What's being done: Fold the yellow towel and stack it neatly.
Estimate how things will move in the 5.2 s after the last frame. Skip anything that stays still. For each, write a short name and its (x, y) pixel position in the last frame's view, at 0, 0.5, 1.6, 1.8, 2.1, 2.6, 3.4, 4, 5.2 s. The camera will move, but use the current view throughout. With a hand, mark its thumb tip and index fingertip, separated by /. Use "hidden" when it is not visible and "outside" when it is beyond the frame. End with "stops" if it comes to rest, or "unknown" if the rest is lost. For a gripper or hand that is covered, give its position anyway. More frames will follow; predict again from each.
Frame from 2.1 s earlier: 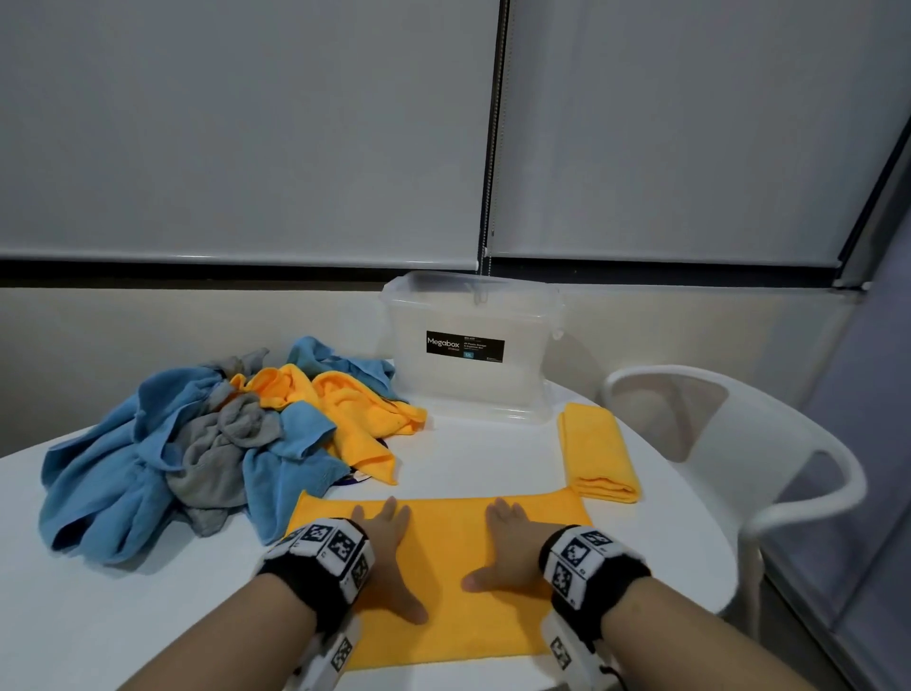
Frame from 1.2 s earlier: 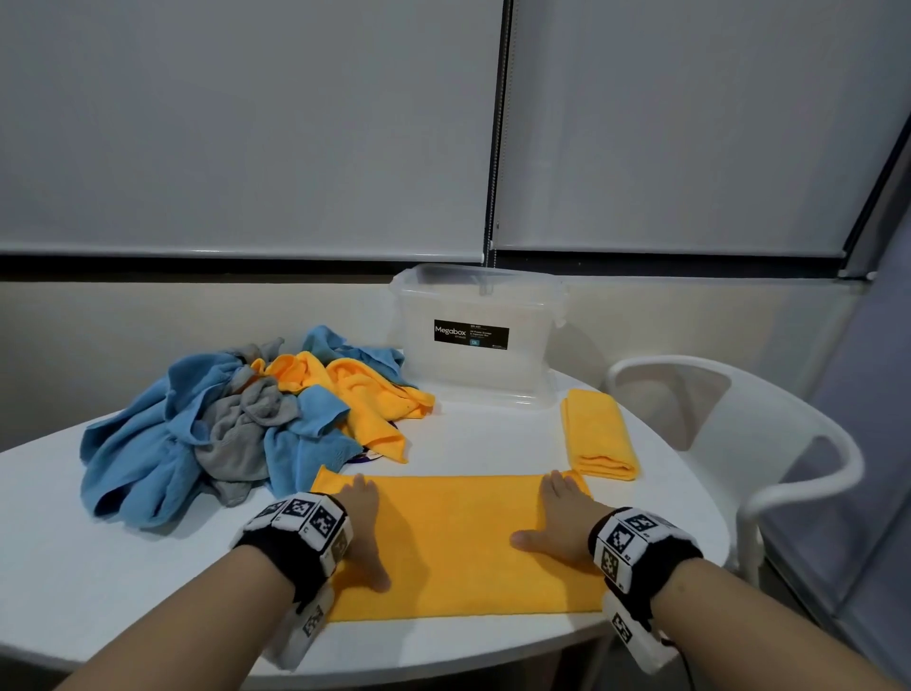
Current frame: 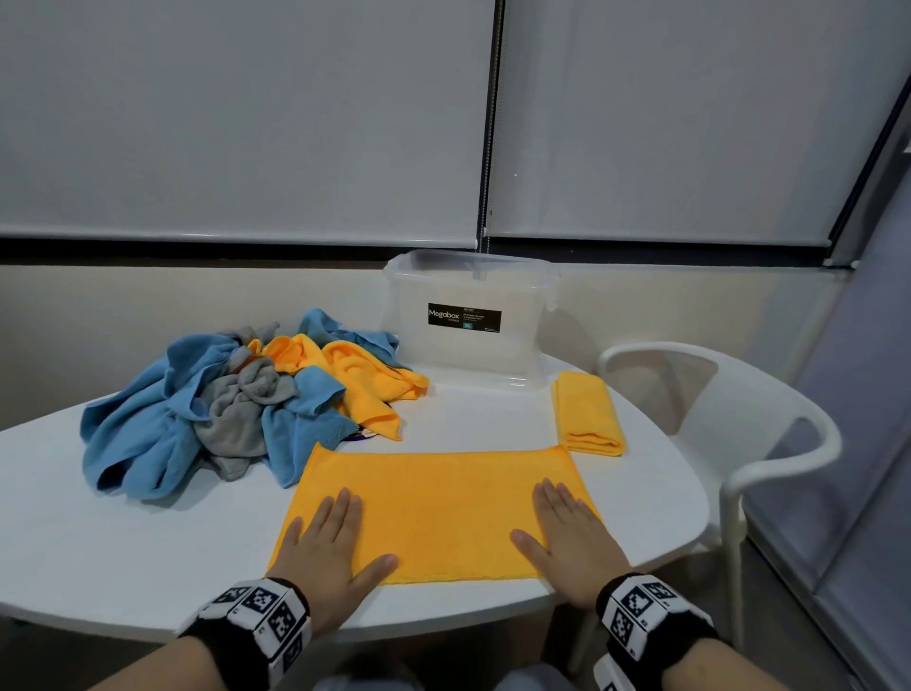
yellow towel: (441, 513) (441, 513) (450, 511) (446, 510) (446, 509) (450, 510) (457, 507) (456, 510) (462, 505)
left hand: (393, 555)/(357, 495) (384, 530)/(340, 484) (328, 496)/(311, 502) (334, 496)/(309, 502) (326, 460)/(317, 462) (437, 471)/(433, 445) (452, 519)/(446, 460) (459, 512)/(438, 474) (403, 503)/(394, 497)
right hand: (520, 532)/(536, 482) (517, 530)/(541, 481) (572, 499)/(592, 493) (576, 491)/(583, 496) (560, 469)/(570, 456) (471, 471)/(483, 463) (476, 508)/(486, 496) (478, 497)/(468, 498) (512, 494)/(519, 487)

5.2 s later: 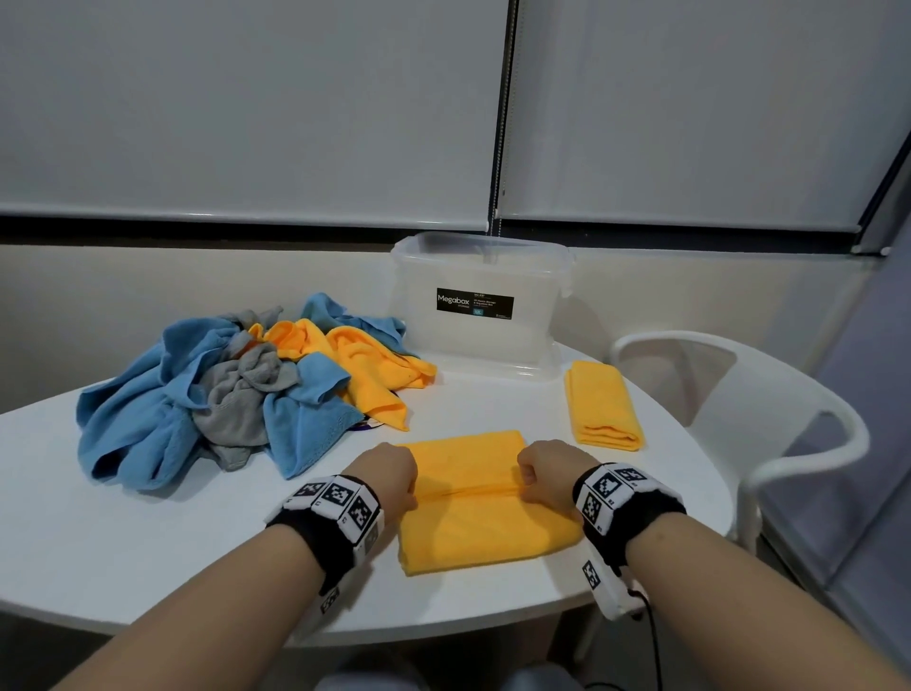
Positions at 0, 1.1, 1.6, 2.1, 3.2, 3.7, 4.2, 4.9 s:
yellow towel: (473, 502) (455, 492) (455, 492) (455, 492) (464, 466) (469, 464) (467, 466) (489, 479)
left hand: (410, 498)/(401, 491) (444, 534)/(415, 473) (451, 507)/(435, 451) (436, 519)/(407, 463) (395, 437)/(386, 451) (401, 434)/(392, 438) (400, 437)/(391, 428) (488, 485)/(479, 442)
right hand: (525, 490)/(533, 484) (474, 535)/(490, 480) (455, 486)/(454, 439) (512, 505)/(517, 466) (519, 458)/(535, 466) (529, 444)/(538, 457) (522, 451)/(527, 447) (512, 455)/(511, 436)

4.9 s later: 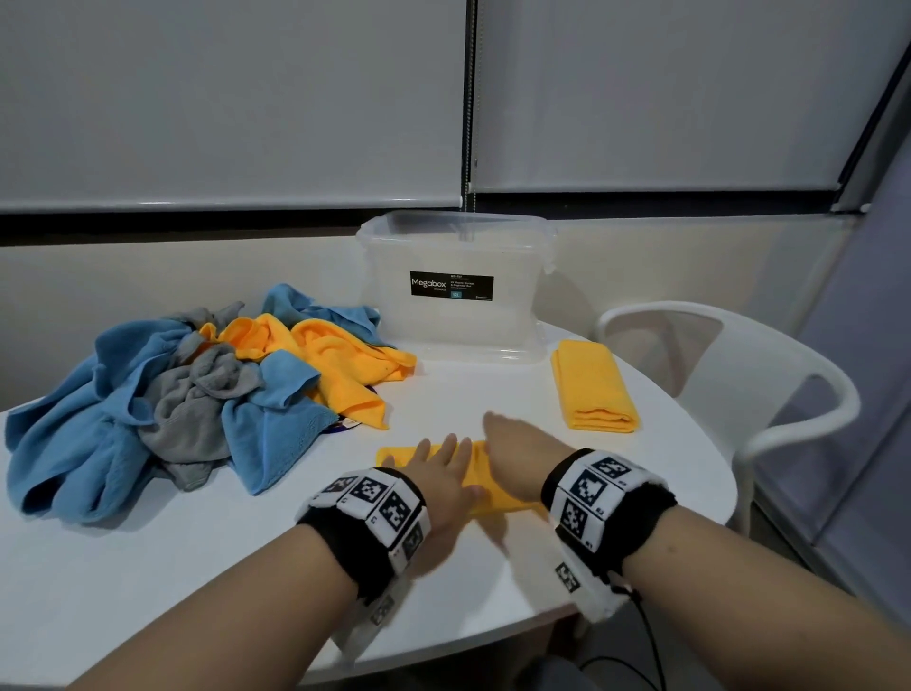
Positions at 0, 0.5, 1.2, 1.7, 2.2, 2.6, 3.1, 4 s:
yellow towel: (478, 477) (468, 478) (538, 377) (595, 366) (595, 374) (592, 372) (612, 386) (612, 386)
yellow towel: (349, 366) (349, 366) (349, 366) (349, 366) (349, 366) (349, 366) (349, 366) (318, 357)
left hand: (477, 485)/(465, 437) (451, 465)/(452, 445) (535, 356)/(527, 353) (583, 361)/(580, 362) (585, 367)/(562, 381) (585, 386)/(566, 348) (532, 390)/(523, 371) (296, 417)/(284, 395)
right hand: (501, 449)/(500, 427) (481, 493)/(498, 437) (593, 348)/(605, 316) (604, 366)/(614, 376) (617, 371)/(628, 368) (617, 377)/(623, 377) (630, 319)/(631, 324) (354, 357)/(342, 356)

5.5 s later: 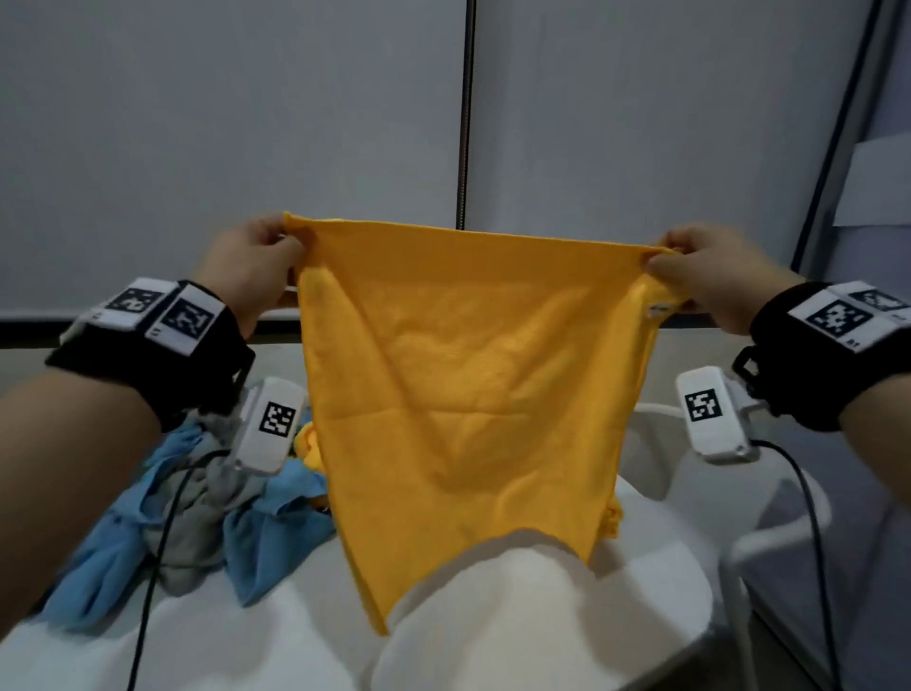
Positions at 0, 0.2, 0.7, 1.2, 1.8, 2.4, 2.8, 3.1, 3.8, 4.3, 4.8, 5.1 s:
yellow towel: (470, 392) (473, 428) (443, 461) (423, 382) (424, 541) (427, 584) (426, 584) (428, 582) (415, 537) (417, 518) (423, 490) (420, 485)
left hand: (301, 241)/(323, 240) (301, 260)/(327, 268) (262, 315)/(283, 308) (205, 187)/(201, 188) (267, 478)/(264, 479) (256, 641)/(271, 642) (283, 667)/(294, 655) (276, 632)/(292, 632) (242, 493)/(255, 479) (237, 468)/(244, 463) (248, 435)/(249, 431) (248, 422)/(243, 419)
right hand: (644, 261)/(646, 269) (656, 288)/(658, 298) (634, 324)/(630, 336) (673, 215)/(676, 218) (556, 451)/(563, 449) (586, 592)/(578, 591) (589, 594)/(582, 606) (596, 586)/(586, 593) (569, 482)/(573, 471) (578, 461)/(578, 454) (586, 435)/(588, 427) (581, 408)/(584, 412)

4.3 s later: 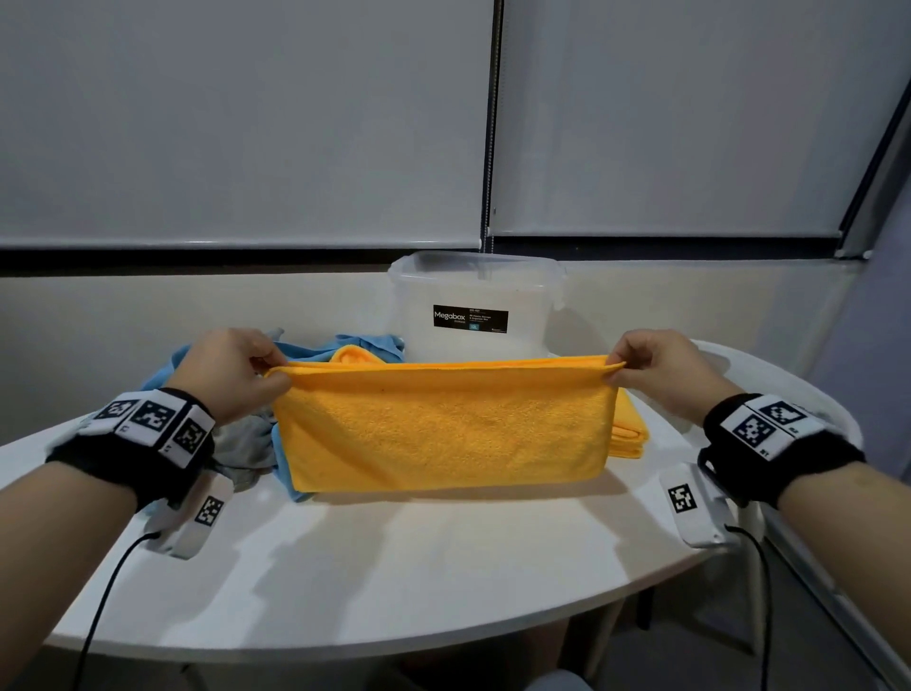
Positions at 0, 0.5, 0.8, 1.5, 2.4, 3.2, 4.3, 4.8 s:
yellow towel: (448, 427) (455, 402) (451, 398) (463, 390) (444, 433) (444, 517) stops
left hand: (280, 379)/(286, 375) (288, 348)/(289, 345) (288, 336)/(283, 333) (295, 325)/(301, 325) (257, 387)/(245, 366) (305, 457)/(300, 449) (397, 556)/(365, 460) (455, 547)/(436, 498)
right hand: (607, 381)/(608, 373) (617, 355)/(620, 347) (614, 328)/(617, 332) (631, 311)/(638, 319) (630, 383)/(637, 388) (573, 424)/(567, 424) (515, 527)/(544, 449) (450, 531)/(460, 494)

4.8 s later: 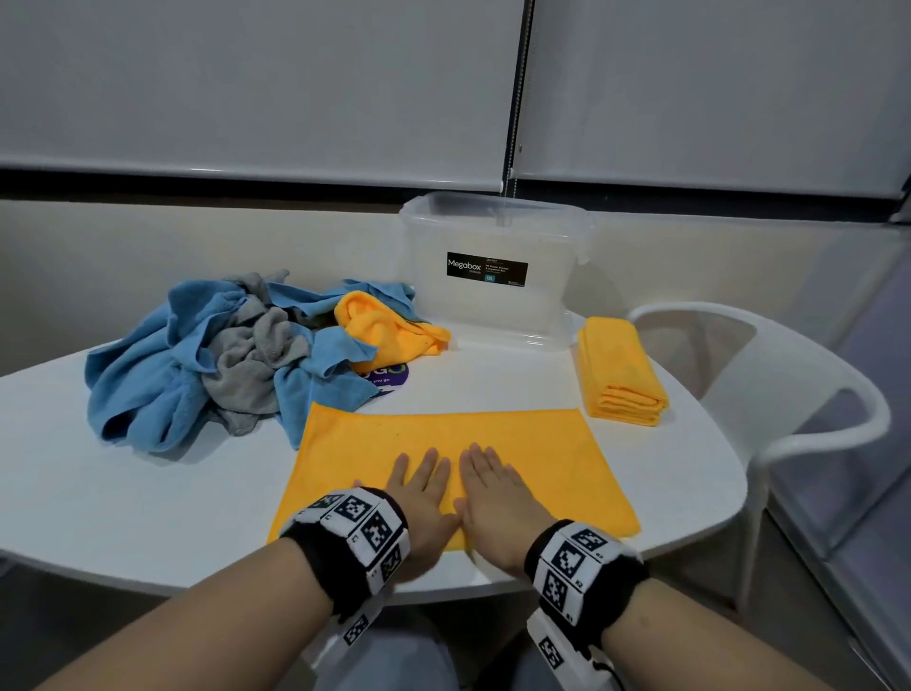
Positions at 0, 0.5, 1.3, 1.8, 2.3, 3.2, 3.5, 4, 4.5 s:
yellow towel: (450, 470) (450, 470) (457, 491) (457, 492) (465, 491) (479, 491) (462, 476) (451, 469) (451, 469)
left hand: (460, 506)/(442, 455) (421, 523)/(392, 462) (332, 487)/(299, 476) (336, 442)/(325, 443) (450, 468)/(437, 448) (468, 514)/(468, 476) (403, 468)/(422, 458) (440, 507)/(422, 449) (424, 494)/(406, 443)
right hand: (455, 490)/(467, 452) (512, 504)/(529, 450) (581, 475)/(616, 479) (584, 452)/(604, 443) (482, 475)/(501, 423) (520, 444)/(496, 442) (540, 480)/(518, 489) (473, 498)/(473, 449) (514, 471)/(526, 438)

